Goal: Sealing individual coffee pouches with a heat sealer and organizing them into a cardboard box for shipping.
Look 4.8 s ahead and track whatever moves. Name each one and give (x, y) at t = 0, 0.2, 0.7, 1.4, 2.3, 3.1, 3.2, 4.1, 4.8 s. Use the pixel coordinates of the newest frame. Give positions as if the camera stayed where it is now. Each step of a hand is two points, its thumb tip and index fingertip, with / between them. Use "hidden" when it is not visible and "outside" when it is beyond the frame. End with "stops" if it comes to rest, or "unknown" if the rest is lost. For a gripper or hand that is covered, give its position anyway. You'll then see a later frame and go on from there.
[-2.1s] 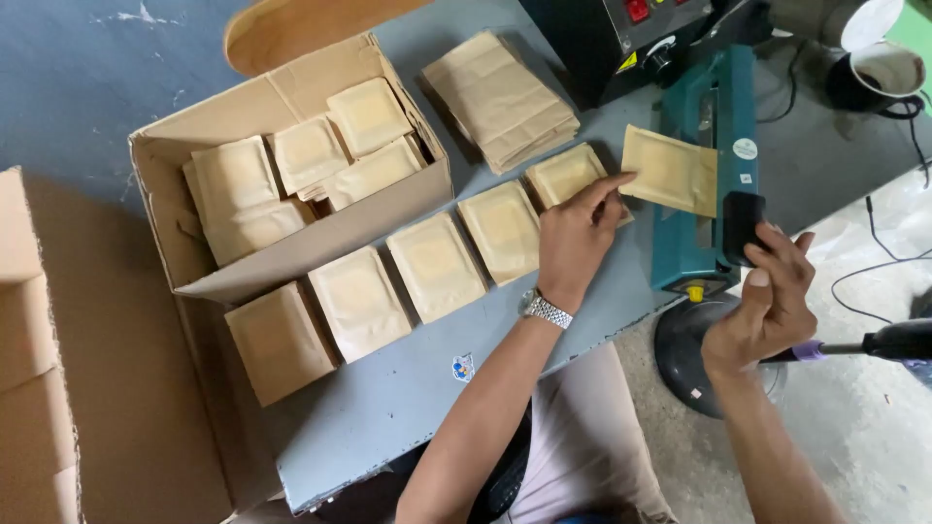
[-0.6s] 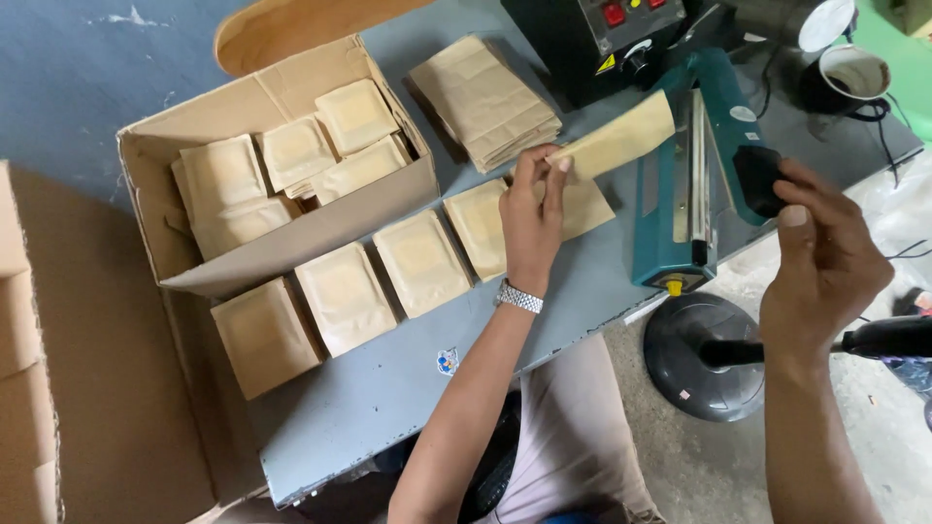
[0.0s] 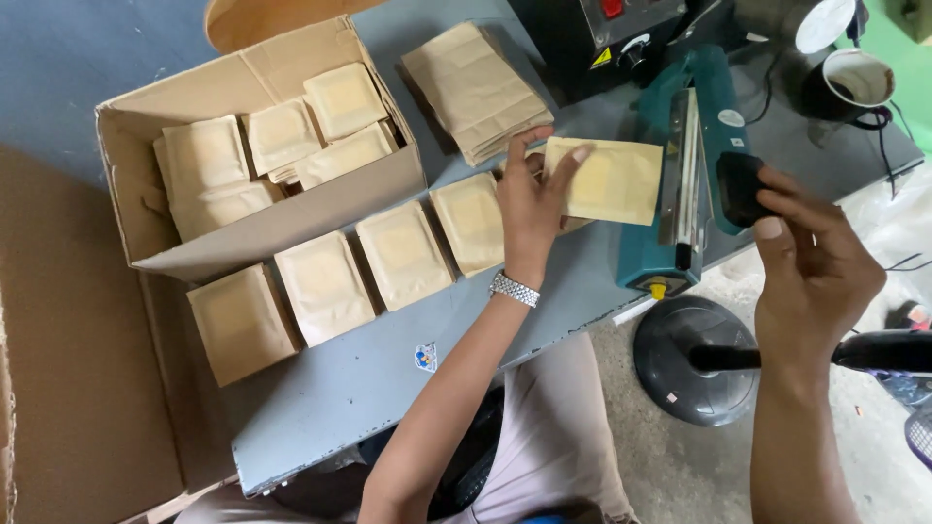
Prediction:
tan paper coffee pouch: (604, 180) (631, 180) (637, 170) (641, 161) (626, 162) (622, 165) stops
teal heat sealer lever with black handle: (725, 138) (721, 138) (705, 150) (708, 140) (684, 144) (676, 150) stops
left hand: (582, 150)/(554, 136) (621, 160)/(579, 133) (633, 147)/(594, 124) (595, 147)/(601, 124) (579, 173)/(588, 150) (577, 177)/(580, 146) stops
right hand: (762, 215)/(768, 195) (758, 218)/(764, 198) (710, 253)/(718, 240) (711, 253)/(710, 245) (713, 269)/(702, 245) (710, 281)/(697, 253) stops

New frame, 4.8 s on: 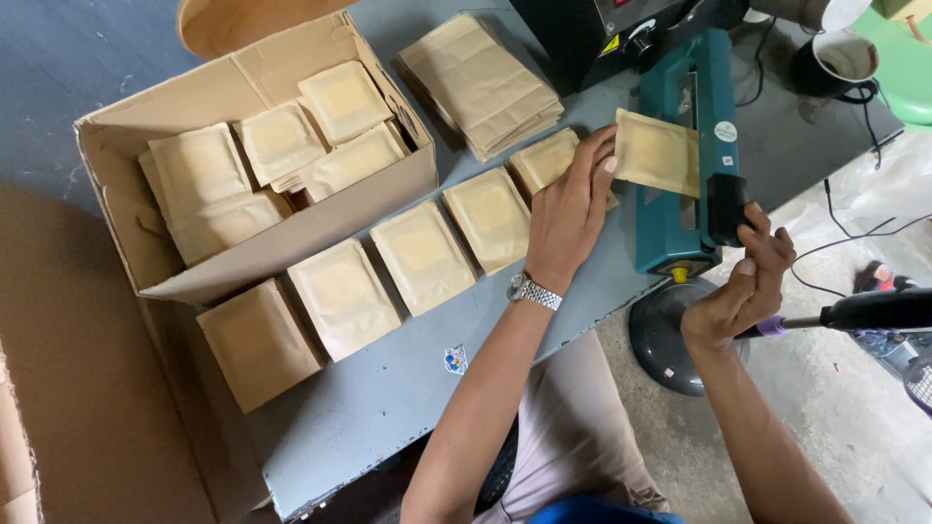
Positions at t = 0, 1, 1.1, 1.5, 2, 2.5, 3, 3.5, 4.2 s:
tan paper coffee pouch: (657, 153) (655, 155) (656, 155) (655, 154) (657, 157) (655, 158) (656, 165) (500, 268) (356, 272)
teal heat sealer lever with black handle: (721, 138) (717, 140) (718, 140) (718, 138) (723, 139) (723, 138) (762, 128) (775, 142) hidden
left hand: (614, 167)/(611, 131) (609, 166)/(609, 129) (608, 167)/(609, 132) (605, 165)/(607, 130) (604, 169)/(614, 148) (623, 178)/(621, 157) (618, 169)/(610, 139) (459, 331)/(459, 324) (260, 346)/(277, 306)
right hand: (752, 262)/(739, 233) (752, 262)/(738, 234) (751, 263)/(738, 234) (749, 264)/(740, 233) (749, 264)/(744, 234) (751, 264)/(748, 232) (828, 256)/(801, 198) (623, 330)/(627, 286) (332, 230)/(348, 233)

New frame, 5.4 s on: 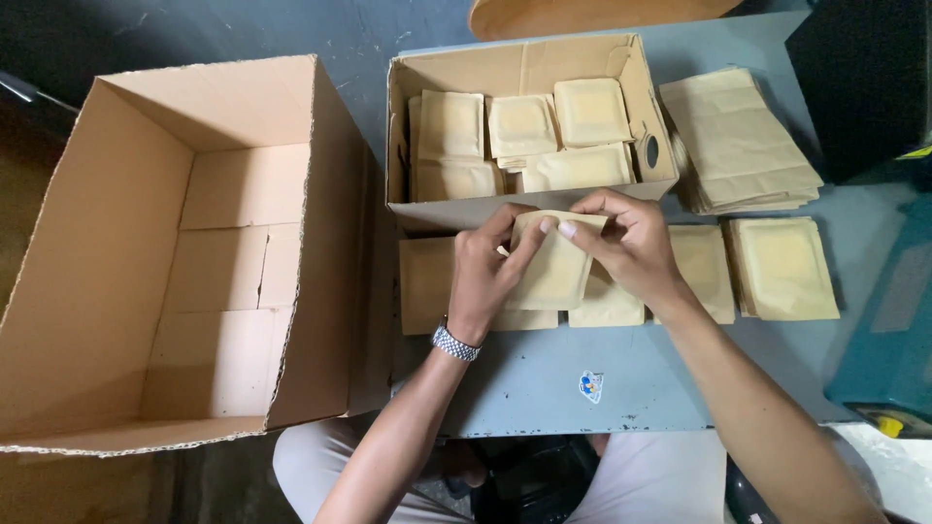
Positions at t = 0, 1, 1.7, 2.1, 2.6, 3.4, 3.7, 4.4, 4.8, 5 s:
tan paper coffee pouch: (555, 262) (558, 259) (561, 266) (561, 255) (548, 259) (553, 250) (549, 265) (549, 249) (524, 232) (544, 201)
left hand: (537, 223)/(534, 227) (527, 222)/(531, 225) (545, 231)/(544, 233) (525, 216)/(530, 228) (520, 216)/(528, 226) (515, 211)/(521, 224) (539, 227)/(538, 226) (513, 209)/(518, 213) (476, 196)/(482, 192) (502, 204)/(499, 186)
right hand: (563, 227)/(567, 223) (568, 225)/(569, 223) (561, 225)/(565, 221) (581, 207)/(584, 207) (568, 218)/(569, 217) (589, 202)/(587, 210) (558, 226)/(562, 225) (586, 199)/(586, 218) (553, 232)/(574, 259) (581, 206)/(586, 232)

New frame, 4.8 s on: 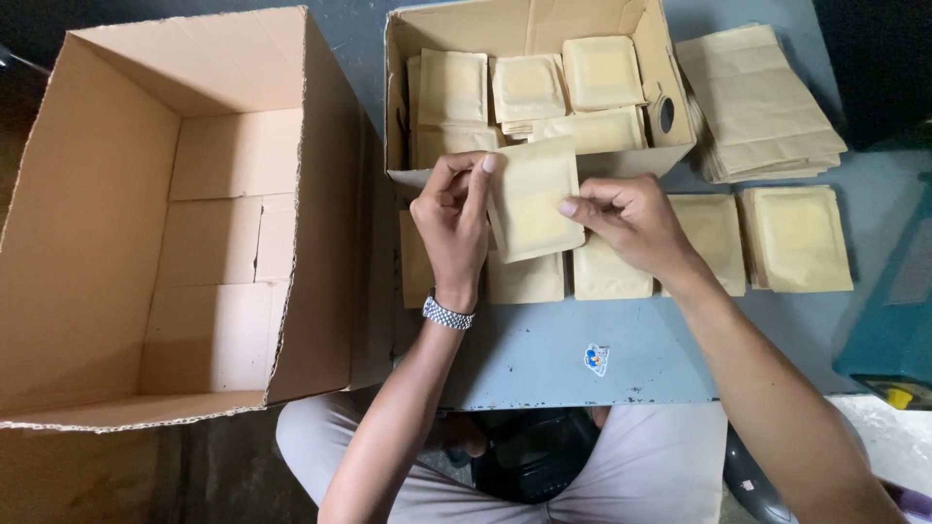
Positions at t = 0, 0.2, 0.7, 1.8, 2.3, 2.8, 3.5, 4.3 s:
tan paper coffee pouch: (534, 199) (556, 167) (557, 133) (566, 213) (573, 226) (564, 219) (561, 226) (555, 261)
left hand: (485, 160)/(491, 156) (512, 169)/(509, 150) (534, 185)/(516, 143) (534, 185)/(535, 194) (545, 192)/(540, 209) (521, 180)/(528, 206) (534, 184)/(538, 195) (542, 190)/(551, 208)
right hand: (565, 200)/(586, 229) (595, 172)/(599, 201) (574, 184)/(595, 129) (584, 189)/(591, 200) (586, 183)/(589, 184) (600, 167)/(599, 180) (591, 179)/(594, 177) (579, 215)/(570, 206)

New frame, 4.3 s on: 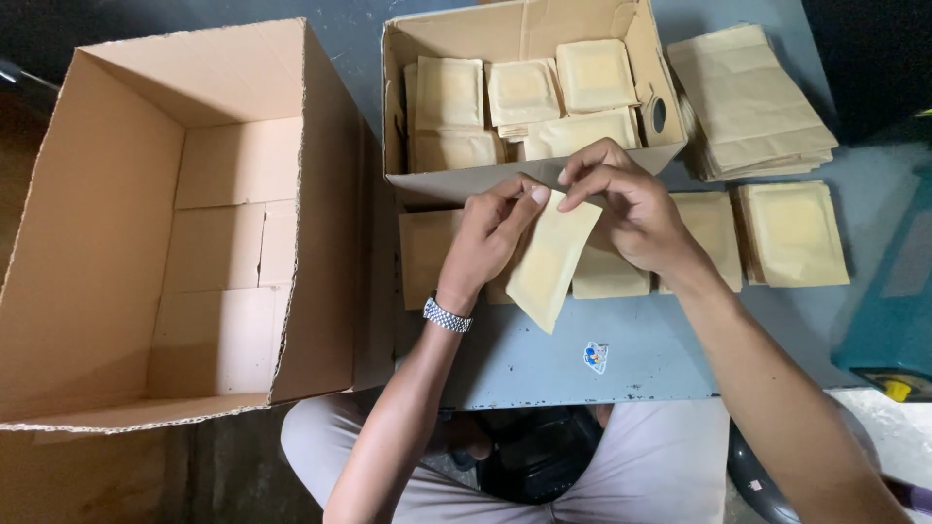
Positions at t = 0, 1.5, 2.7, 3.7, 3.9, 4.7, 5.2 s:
tan paper coffee pouch: (550, 259) (553, 216) (550, 136) (572, 183) (561, 205) (563, 216) (549, 203)
left hand: (536, 190)/(546, 207) (512, 180)/(512, 193) (537, 192)/(512, 143) (550, 201)/(548, 186) (528, 189)/(527, 209) (530, 188)/(532, 205) (504, 174)/(516, 180)
right hand: (573, 213)/(564, 205) (588, 182)/(594, 196) (589, 172)/(591, 149) (607, 150)/(610, 164) (591, 168)/(600, 184) (597, 166)/(596, 182) (557, 217)/(571, 220)

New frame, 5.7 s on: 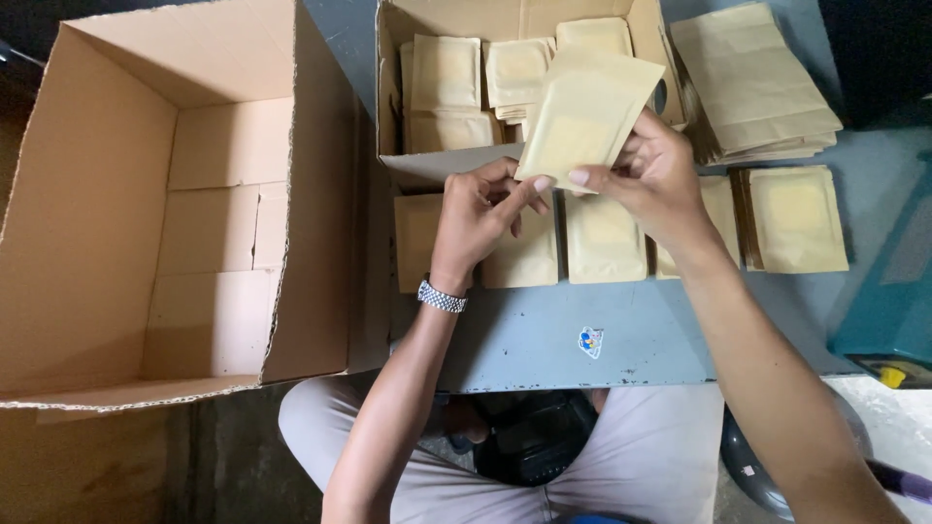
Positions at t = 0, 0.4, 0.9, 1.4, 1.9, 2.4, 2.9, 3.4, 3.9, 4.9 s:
tan paper coffee pouch: (587, 119) (581, 121) (579, 122) (591, 188) (548, 176) (597, 129) (645, 106) (729, 112) (609, 228) (608, 233)
left hand: (547, 184)/(540, 194) (538, 168)/(538, 200) (527, 159)/(537, 193) (521, 166)/(540, 162) (499, 150)/(499, 182) (546, 173)/(538, 154) (534, 196)/(540, 182) (535, 208)/(538, 197) (552, 220)/(553, 207) (564, 229)/(561, 225)
right hand: (570, 173)/(592, 126) (593, 142)/(581, 133) (598, 149)/(569, 143) (597, 169)/(603, 161) (613, 150)/(588, 141) (630, 121)/(646, 103) (692, 93)/(700, 74) (777, 102)/(785, 94) (626, 206)/(624, 195) (621, 221)/(628, 195)

